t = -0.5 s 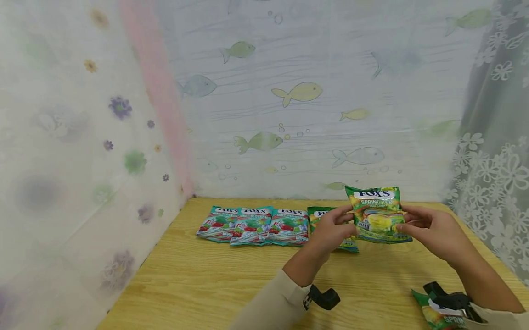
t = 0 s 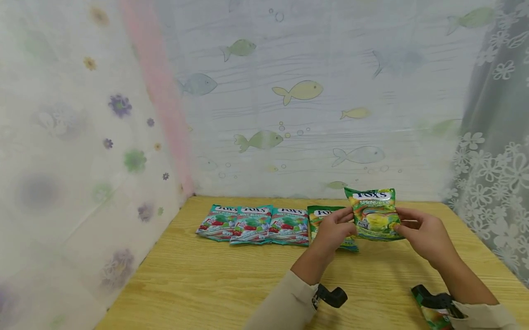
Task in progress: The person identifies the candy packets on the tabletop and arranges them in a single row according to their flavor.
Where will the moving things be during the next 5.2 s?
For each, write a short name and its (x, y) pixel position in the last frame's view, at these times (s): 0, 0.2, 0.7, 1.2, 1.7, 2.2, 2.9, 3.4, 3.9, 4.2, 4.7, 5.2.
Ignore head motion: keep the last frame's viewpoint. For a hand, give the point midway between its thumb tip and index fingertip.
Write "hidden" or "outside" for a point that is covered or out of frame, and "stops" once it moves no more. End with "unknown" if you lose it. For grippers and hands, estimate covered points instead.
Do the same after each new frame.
green Fox's Spring Tea candy packet: (374, 214) (373, 217) (372, 221) (372, 225) (371, 227) (370, 229) stops
left hand: (353, 217) (352, 219) (352, 224) (350, 227) (349, 228) (347, 226) (347, 227) (355, 235) (357, 229) (358, 230) (357, 230) (365, 233)
right hand: (392, 215) (390, 217) (390, 222) (389, 225) (390, 227) (387, 228) (385, 231) (384, 228) (381, 232) (380, 233) (379, 234) (382, 226)

